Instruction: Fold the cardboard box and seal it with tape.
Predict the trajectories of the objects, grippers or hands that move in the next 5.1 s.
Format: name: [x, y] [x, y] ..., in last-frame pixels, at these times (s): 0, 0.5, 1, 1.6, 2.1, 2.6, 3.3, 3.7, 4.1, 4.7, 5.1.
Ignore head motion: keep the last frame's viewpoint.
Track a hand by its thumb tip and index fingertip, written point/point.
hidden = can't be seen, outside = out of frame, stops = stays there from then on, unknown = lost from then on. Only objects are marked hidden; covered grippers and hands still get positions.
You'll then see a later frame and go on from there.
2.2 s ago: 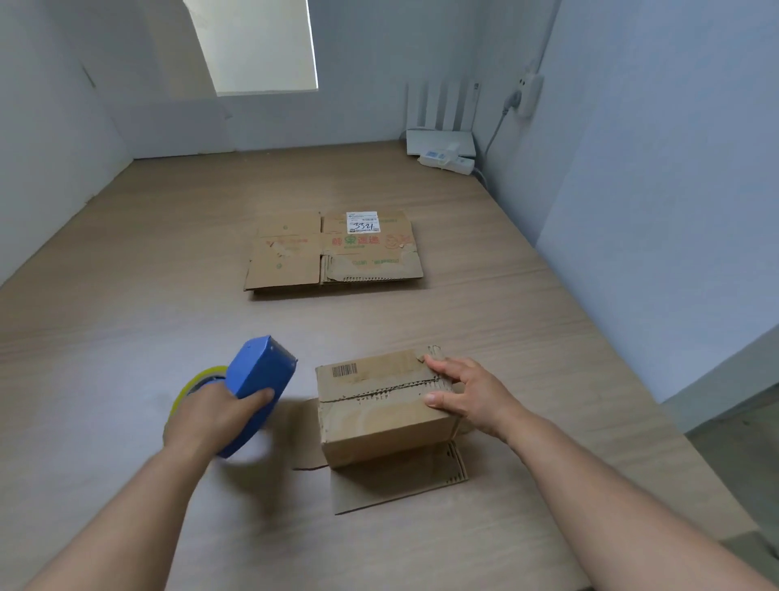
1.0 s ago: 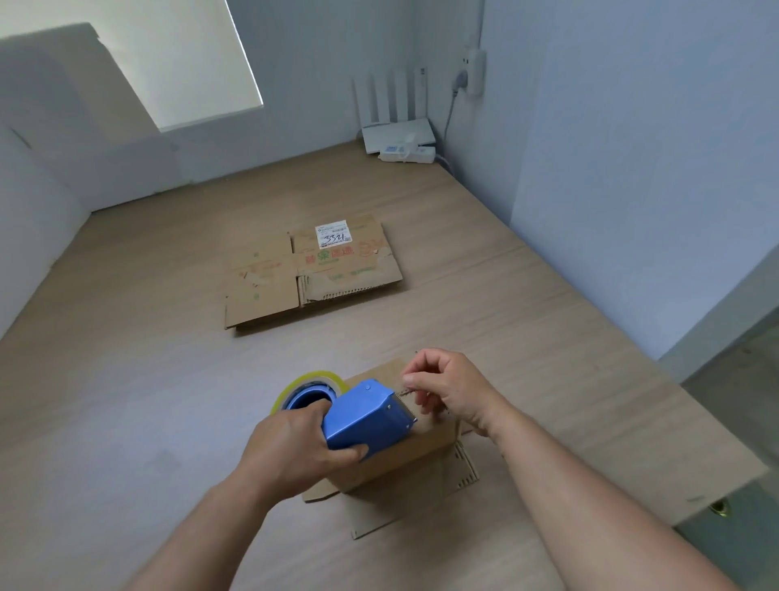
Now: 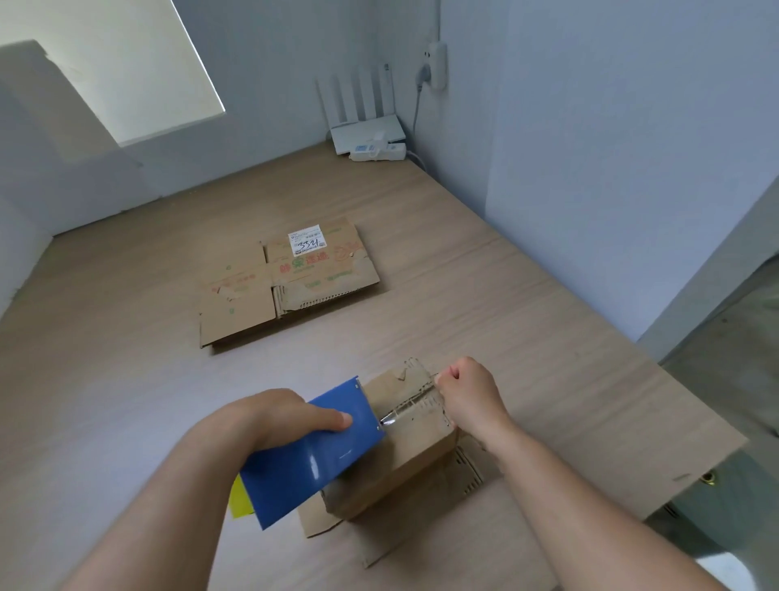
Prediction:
small brown cardboard box: [389, 451] [389, 451] [389, 451] [389, 454] [386, 452] [386, 440] [377, 421] [374, 421] [372, 422] [368, 424] [360, 434]
blue tape dispenser with tape roll: [307, 453] [326, 433] [328, 432] [309, 436] [190, 573] [254, 533] [209, 469] [209, 479] stops
left hand: [348, 416]/[306, 433] [366, 401]/[325, 411] [369, 402]/[325, 411] [358, 406]/[330, 429] [244, 528]/[240, 570] [280, 483]/[248, 513] [239, 453]/[212, 456] [291, 415]/[300, 427] [297, 415]/[305, 431] [283, 389]/[291, 409] [271, 445]/[283, 455]
right hand: [445, 370]/[443, 383] [455, 374]/[451, 384] [465, 384]/[463, 397] [422, 367]/[419, 382] [401, 369]/[406, 383] [407, 365]/[417, 383] [419, 356]/[420, 382] [418, 357]/[421, 378] [415, 358]/[420, 378] [408, 359]/[412, 375] [396, 362]/[401, 381]

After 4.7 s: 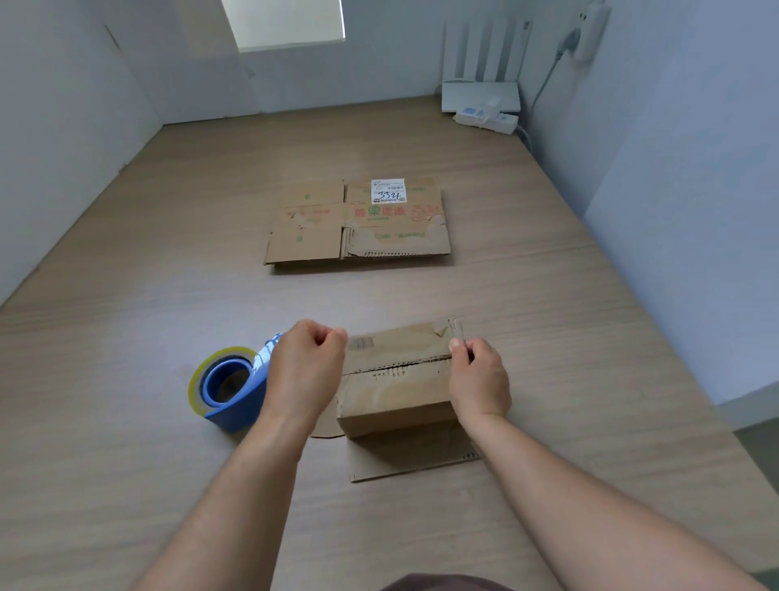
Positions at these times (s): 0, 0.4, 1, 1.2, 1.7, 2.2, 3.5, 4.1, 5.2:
small brown cardboard box: [398, 388] [387, 393] [387, 393] [385, 392] [384, 392] [390, 389] [414, 386] [423, 389] [412, 381]
left hand: [336, 326]/[338, 346] [308, 373]/[316, 387] [308, 398]/[315, 423] [317, 375]/[311, 359] [292, 372]/[313, 370] [345, 358]/[309, 344] [443, 435]/[382, 427] [424, 442]/[384, 415] [420, 414]/[360, 352]
right hand: [460, 338]/[458, 356] [447, 337]/[446, 357] [448, 338]/[447, 357] [447, 338]/[446, 355] [447, 338]/[447, 354] [446, 337]/[445, 355] [396, 357]/[443, 309] [426, 429]/[418, 397] [408, 415]/[407, 363]

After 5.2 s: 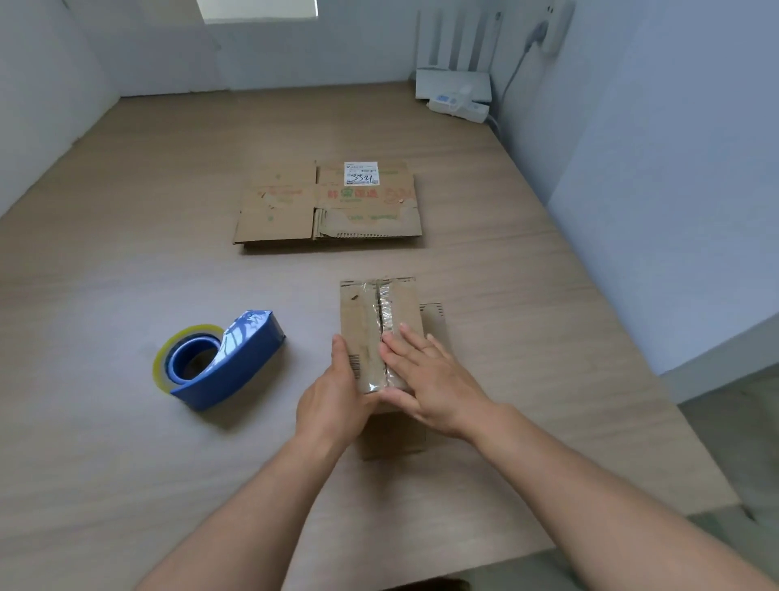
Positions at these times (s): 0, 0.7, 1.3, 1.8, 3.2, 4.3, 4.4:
blue tape dispenser with tape roll: [219, 361] [222, 350] [282, 344] [304, 383] [252, 407] [261, 360] [256, 344]
left hand: [390, 385]/[332, 328] [255, 361]/[220, 367] [274, 376]/[275, 352] [298, 389]/[306, 370] [294, 377]/[246, 389] [291, 340]/[255, 347] [280, 331]/[245, 341]
right hand: [378, 386]/[378, 337] [406, 402]/[391, 358] [372, 325]/[368, 303] [359, 333]/[360, 340] [438, 377]/[433, 390] [422, 356]/[438, 370] [423, 354]/[440, 368]

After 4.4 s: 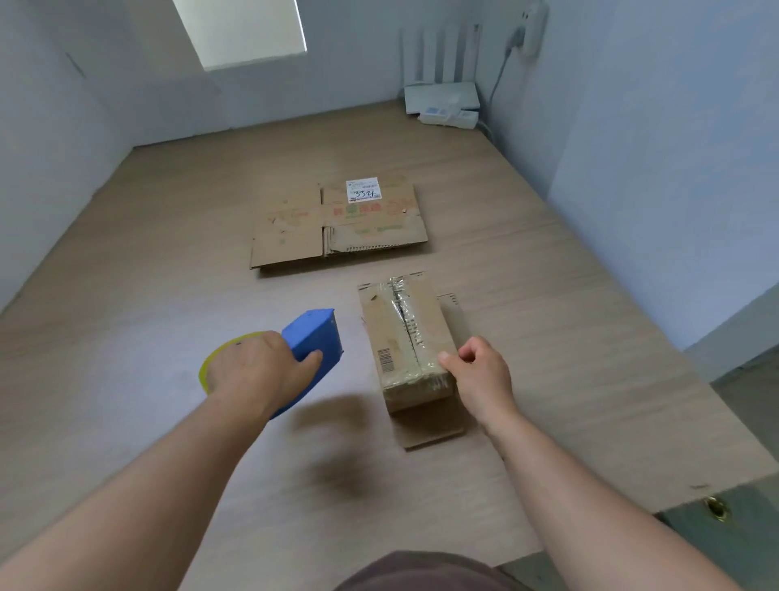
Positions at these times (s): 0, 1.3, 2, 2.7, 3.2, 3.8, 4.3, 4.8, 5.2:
small brown cardboard box: [408, 349] [397, 341] [399, 344] [401, 343] [440, 331] [437, 294] [428, 326] [405, 337] [402, 335]
blue tape dispenser with tape roll: [282, 358] [264, 406] stops
left hand: [304, 344]/[273, 356] [398, 375]/[377, 326] [378, 395]/[379, 330] [387, 383]/[374, 335] [405, 328]/[364, 294] [442, 322]/[380, 316] [432, 364]/[372, 317] [411, 367]/[360, 332] [399, 372]/[352, 325]
right hand: [442, 353]/[460, 365] [416, 372]/[406, 320] [436, 369]/[402, 326] [451, 389]/[430, 344] [492, 324]/[462, 305] [489, 303]/[500, 275] [432, 315]/[439, 283] [405, 318]/[418, 309] [413, 368]/[410, 319]

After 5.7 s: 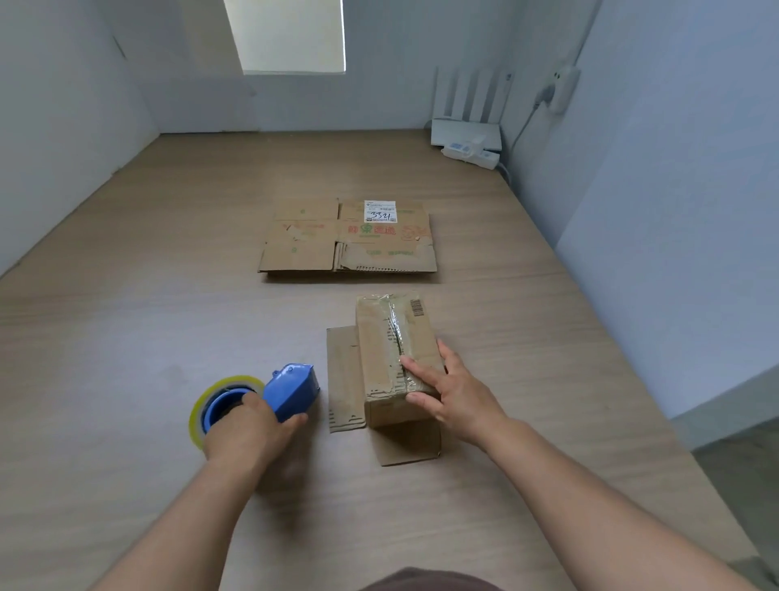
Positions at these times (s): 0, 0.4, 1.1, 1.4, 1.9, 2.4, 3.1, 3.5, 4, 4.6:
blue tape dispenser with tape roll: [256, 402] [300, 369] [359, 371] [244, 396] [261, 409] [293, 417] [313, 410] [241, 384] [229, 419] [229, 419]
left hand: [298, 410]/[255, 411] [311, 388]/[293, 377] [370, 368]/[344, 369] [284, 382]/[240, 394] [306, 383]/[252, 400] [330, 394]/[281, 398] [324, 388]/[295, 388] [264, 391]/[235, 390] [347, 393]/[316, 351] [387, 383]/[369, 346]
right hand: [405, 396]/[399, 356] [413, 352]/[421, 313] [426, 323]/[430, 336] [476, 365]/[480, 378] [468, 375]/[471, 391] [447, 381]/[449, 396] [429, 368]/[444, 382] [426, 365]/[440, 378] [424, 362]/[435, 376] [391, 382]/[415, 347]

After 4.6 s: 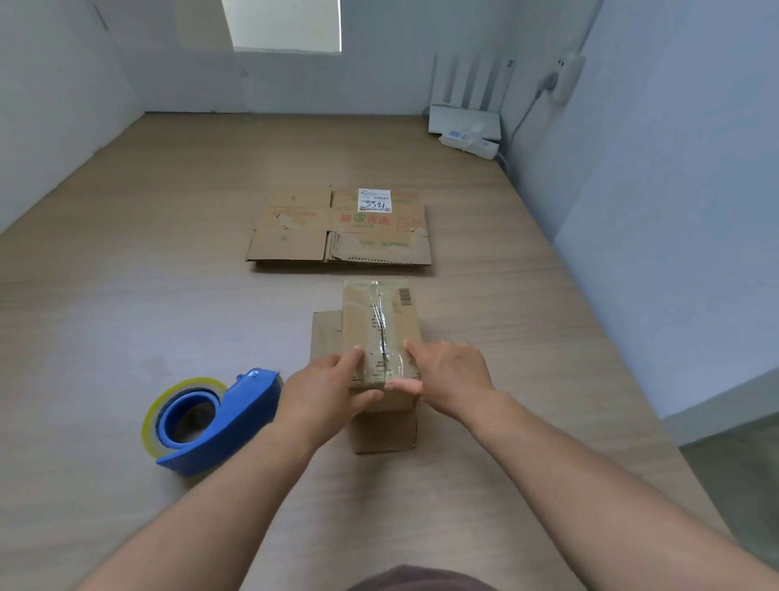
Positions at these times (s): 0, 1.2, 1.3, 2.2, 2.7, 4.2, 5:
small brown cardboard box: [380, 349] [383, 354] [383, 352] [388, 345] [391, 347] [425, 315] [378, 354]
left hand: [378, 381]/[360, 341] [351, 383]/[353, 339] [351, 385]/[353, 341] [368, 415]/[336, 328] [337, 374]/[333, 345] [309, 256]/[358, 278] [338, 379]/[329, 359]
right hand: [382, 380]/[408, 343] [416, 377]/[403, 349] [412, 382]/[402, 351] [391, 369]/[411, 333] [414, 339]/[424, 346] [505, 255]/[460, 302] [448, 367]/[447, 400]

